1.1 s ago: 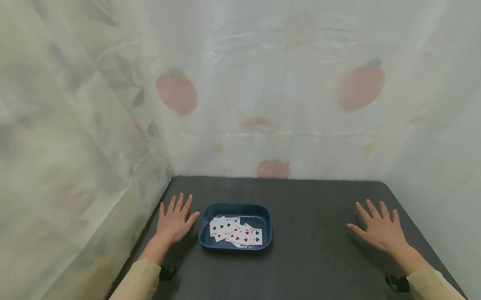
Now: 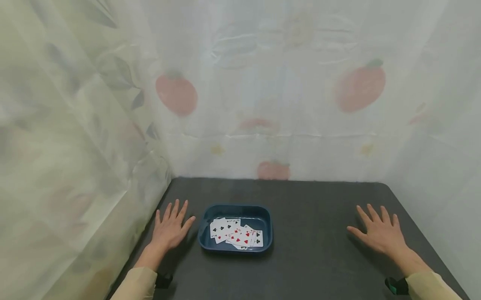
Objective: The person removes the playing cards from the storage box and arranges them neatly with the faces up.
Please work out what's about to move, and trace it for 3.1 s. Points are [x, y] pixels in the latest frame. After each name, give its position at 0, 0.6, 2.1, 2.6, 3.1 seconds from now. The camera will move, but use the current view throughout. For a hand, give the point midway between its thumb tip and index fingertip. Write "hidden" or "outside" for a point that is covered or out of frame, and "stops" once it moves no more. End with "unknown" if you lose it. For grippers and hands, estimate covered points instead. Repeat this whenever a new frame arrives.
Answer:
left hand: [184, 211] [186, 212] [189, 212] [189, 208] [194, 214]

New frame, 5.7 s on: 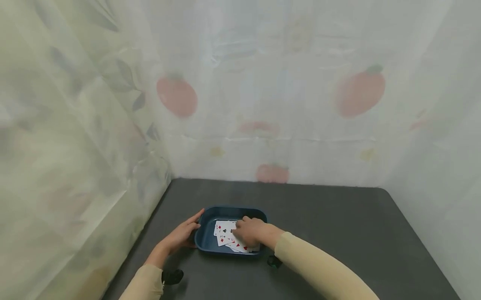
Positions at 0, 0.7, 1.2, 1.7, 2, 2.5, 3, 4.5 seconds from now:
three of clubs playing card: [232, 231] [241, 233] [244, 236] [245, 236] [246, 235] [247, 237] [248, 225] [293, 215]
right hand: [232, 239] [233, 239] [237, 239] [237, 240] [241, 241] [242, 241] [242, 226] [289, 218]

